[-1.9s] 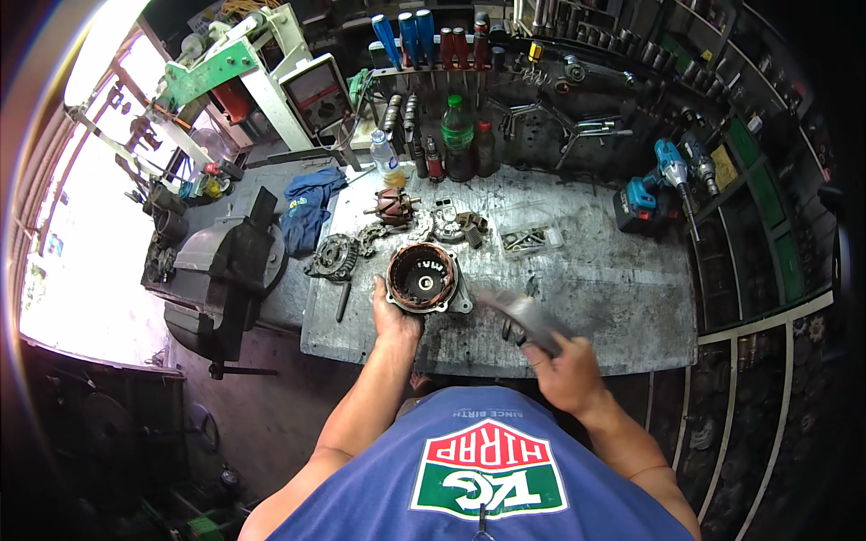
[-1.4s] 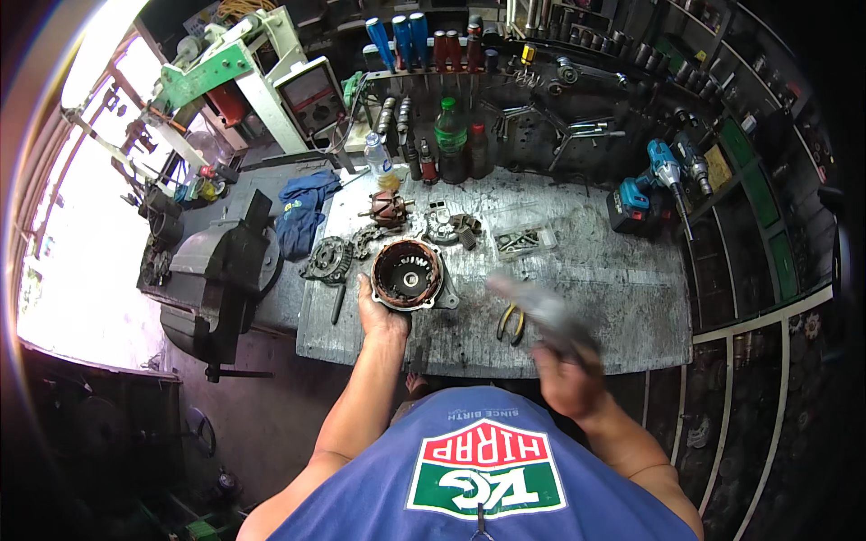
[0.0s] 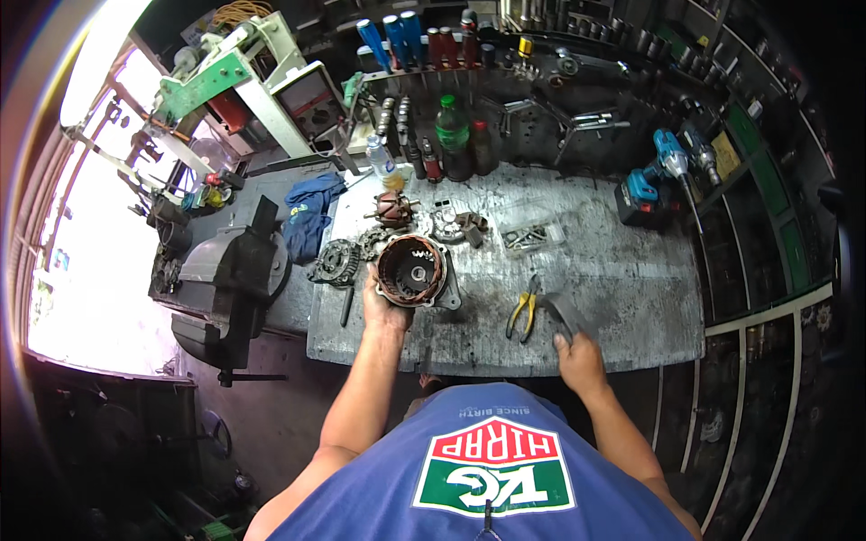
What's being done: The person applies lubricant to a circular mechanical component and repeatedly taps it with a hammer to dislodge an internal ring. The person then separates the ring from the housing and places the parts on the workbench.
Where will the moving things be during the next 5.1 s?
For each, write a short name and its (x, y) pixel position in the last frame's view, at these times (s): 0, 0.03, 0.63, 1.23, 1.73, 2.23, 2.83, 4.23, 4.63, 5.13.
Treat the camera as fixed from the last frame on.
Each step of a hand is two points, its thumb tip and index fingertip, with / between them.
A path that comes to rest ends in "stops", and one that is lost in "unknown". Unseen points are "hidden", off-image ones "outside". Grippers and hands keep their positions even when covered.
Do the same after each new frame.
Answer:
round alternator housing with copper stator: (413, 270) (414, 273) (450, 291) (456, 294) (453, 297) (446, 292) (436, 293) (419, 293) stops
claw hammer with blue grip: (563, 321) (565, 320) (551, 336) (557, 331) (607, 303) (596, 307) (545, 288) (653, 319) (633, 307) (587, 299)
left hand: (374, 265)/(397, 250) (376, 262)/(402, 249) (409, 240)/(404, 247) (418, 280)/(413, 285) (409, 275)/(437, 272) (400, 268)/(428, 265) (383, 270)/(416, 265) (367, 275)/(398, 264) stops
right hand: (553, 343)/(563, 341) (560, 342)/(570, 341) (544, 354)/(554, 354) (547, 347)/(552, 345) (585, 320)/(589, 301) (563, 318)/(568, 304) (538, 302)/(543, 286) (599, 332)/(595, 313) (578, 324)/(577, 303) (553, 322)/(555, 305)

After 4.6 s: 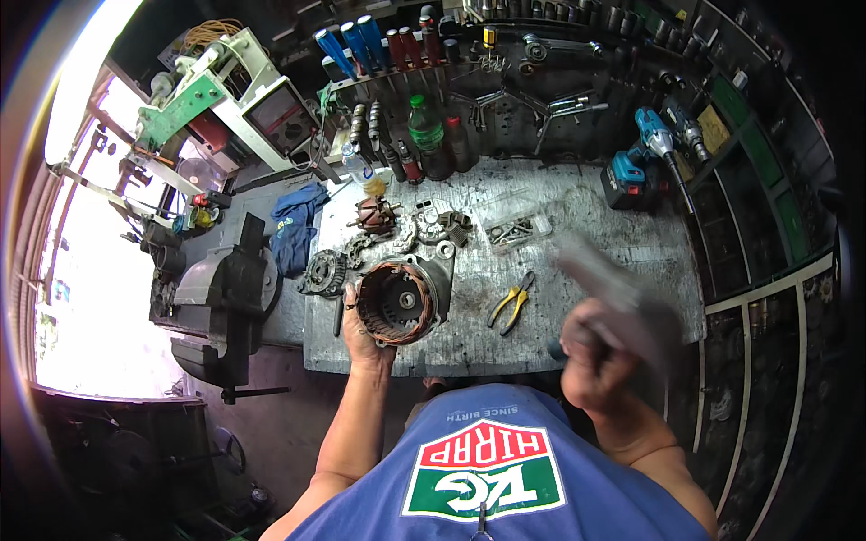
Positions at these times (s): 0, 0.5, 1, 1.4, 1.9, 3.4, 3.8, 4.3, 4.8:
round alternator housing with copper stator: (399, 302) (405, 303) (404, 300) (409, 296) (395, 295) (433, 316) (432, 308) (431, 301) (420, 286)
claw hammer with blue grip: (620, 304) (570, 299) (509, 289) (507, 291) (519, 300) (551, 328) (534, 315) (531, 328) (619, 323)
left hand: (345, 287)/(377, 272) (351, 288)/(381, 273) (344, 289)/(379, 274) (345, 285)/(378, 272) (346, 282)/(373, 267) (422, 367)/(418, 363) (405, 336)/(404, 341) (389, 309)/(408, 295) (375, 291)/(400, 271)
right hand: (561, 327)/(559, 305) (535, 326)/(537, 308) (509, 315)/(514, 298) (507, 313)/(508, 297) (509, 323)/(511, 303) (548, 347)/(555, 346) (536, 334)/(544, 333) (528, 352)/(537, 355) (563, 340)/(564, 318)

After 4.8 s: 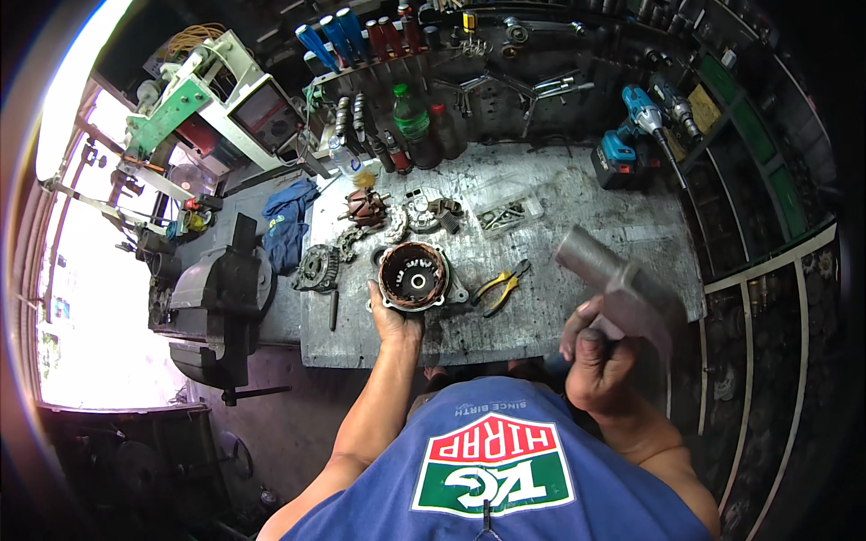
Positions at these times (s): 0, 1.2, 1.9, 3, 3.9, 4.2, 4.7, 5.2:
round alternator housing with copper stator: (414, 276) (403, 264) (405, 262) (396, 266) (386, 287) (407, 300) (430, 296) (425, 290)
claw hammer with blue grip: (616, 300) (491, 301) (499, 298) (502, 302) (534, 289) (541, 324) (535, 325) (532, 314)
left hand: (369, 283)/(393, 261) (352, 271)/(378, 251) (355, 268)/(379, 246) (349, 270)/(373, 247) (372, 278)/(365, 262) (365, 259)/(398, 263) (437, 240)/(431, 253) (386, 299)/(400, 300)
right hand: (558, 321)/(559, 298) (505, 323)/(509, 314) (500, 317)/(510, 307) (493, 320)/(502, 304) (531, 315)/(542, 314) (540, 341)/(551, 342) (533, 343)/(543, 341) (531, 335)/(542, 334)

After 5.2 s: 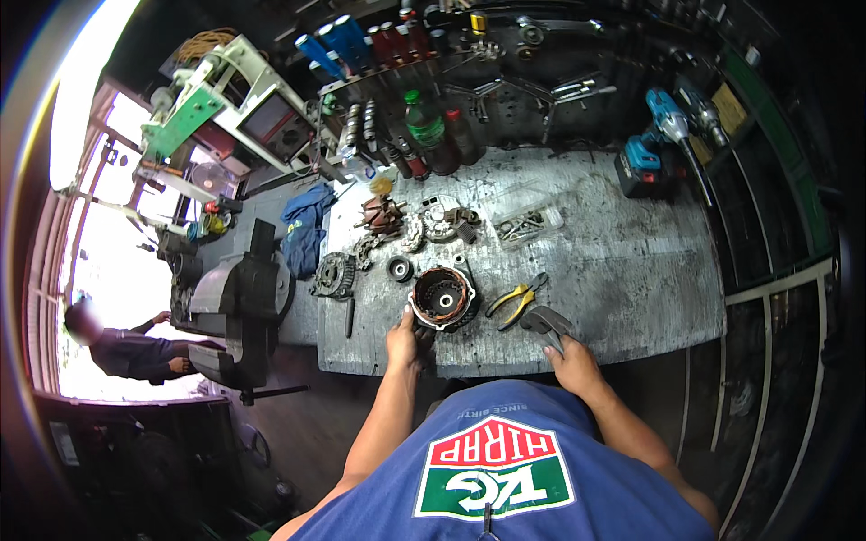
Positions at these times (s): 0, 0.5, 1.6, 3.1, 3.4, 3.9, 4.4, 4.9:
round alternator housing with copper stator: (442, 298) (443, 294) (433, 305) (426, 303) (424, 303) (420, 301) (423, 303) (397, 293)
claw hammer with blue grip: (548, 327) (544, 309) (568, 295) (519, 297) (506, 294) (519, 304) (521, 294) (550, 321)
left hand: (403, 307)/(417, 308) (400, 283)/(426, 274) (386, 286)/(417, 276) (373, 284)/(404, 274) (372, 284)/(404, 275) (368, 283)/(399, 273) (370, 286)/(399, 272) (375, 288)/(389, 265)
right hand: (546, 349)/(557, 348) (544, 334)/(552, 330) (546, 323)/(549, 299) (515, 323)/(523, 300) (513, 322)/(520, 310) (515, 322)/(525, 308) (528, 318)/(535, 302) (550, 339)/(561, 341)

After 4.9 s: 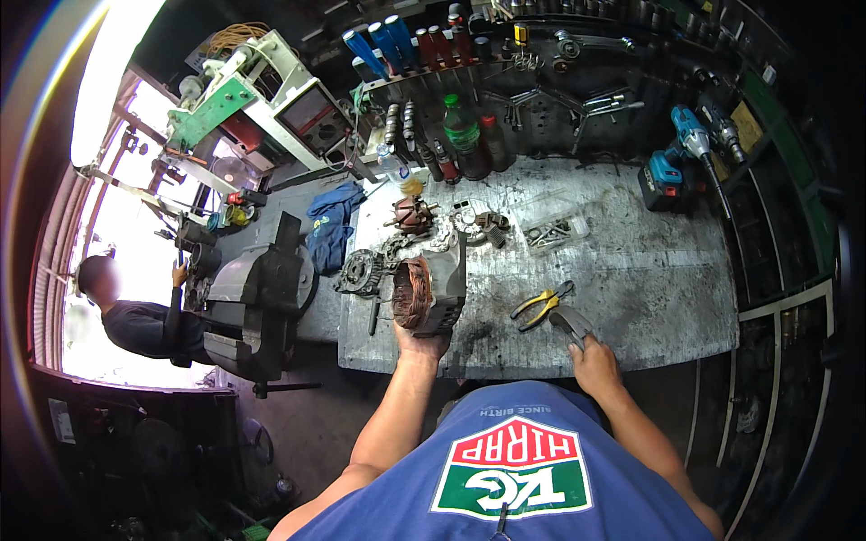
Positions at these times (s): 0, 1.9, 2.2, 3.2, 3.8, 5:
round alternator housing with copper stator: (426, 292) (476, 302) (468, 297) (445, 297) stops
claw hammer with blue grip: (572, 327) (590, 313) (590, 316) (585, 325) (530, 333) (524, 338)
left hand: (404, 286)/(419, 264) (502, 325)/(502, 335) (478, 328)/(474, 330) (399, 294)/(425, 286) (404, 305)/(426, 284) (391, 291)/(419, 270)
right hand: (572, 345)/(582, 347) (588, 329)/(593, 337) (589, 327)/(592, 347) (581, 342)/(584, 353) (537, 354)/(545, 348) (530, 358)/(540, 347)

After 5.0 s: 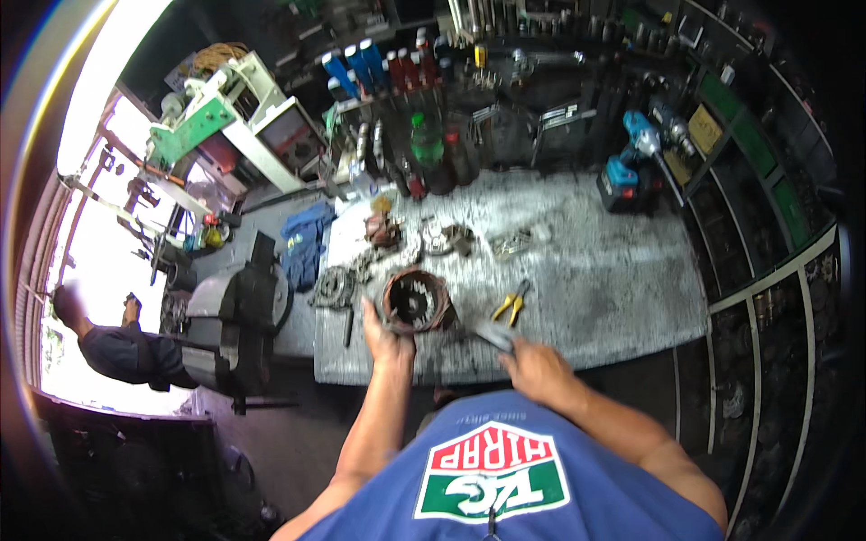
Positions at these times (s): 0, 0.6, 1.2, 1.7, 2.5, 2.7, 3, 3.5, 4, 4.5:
round alternator housing with copper stator: (415, 302) (409, 298) (403, 299) (392, 308) (436, 314) (434, 312) (436, 312) (442, 316) (435, 318) (420, 318)
claw hammer with blue grip: (494, 337) (495, 328) (626, 340) (543, 329) (552, 341) (554, 343) (556, 337) (535, 320) (578, 307) (524, 299)
left hand: (364, 302)/(391, 281) (359, 306)/(382, 283) (363, 305)/(382, 284) (372, 307)/(387, 285) (440, 270)/(430, 280) (374, 296)/(377, 304) (399, 311)/(405, 317) (402, 301)/(426, 297) (392, 299)/(419, 293) (379, 303)/(406, 293)
right hand: (502, 354)/(511, 344) (509, 351)/(518, 343) (539, 357)/(533, 337) (544, 348)/(554, 348) (547, 358)/(556, 357) (547, 359)/(556, 358) (551, 354)/(559, 351) (533, 339)/(541, 339) (538, 315)/(538, 300) (524, 315)/(528, 302)

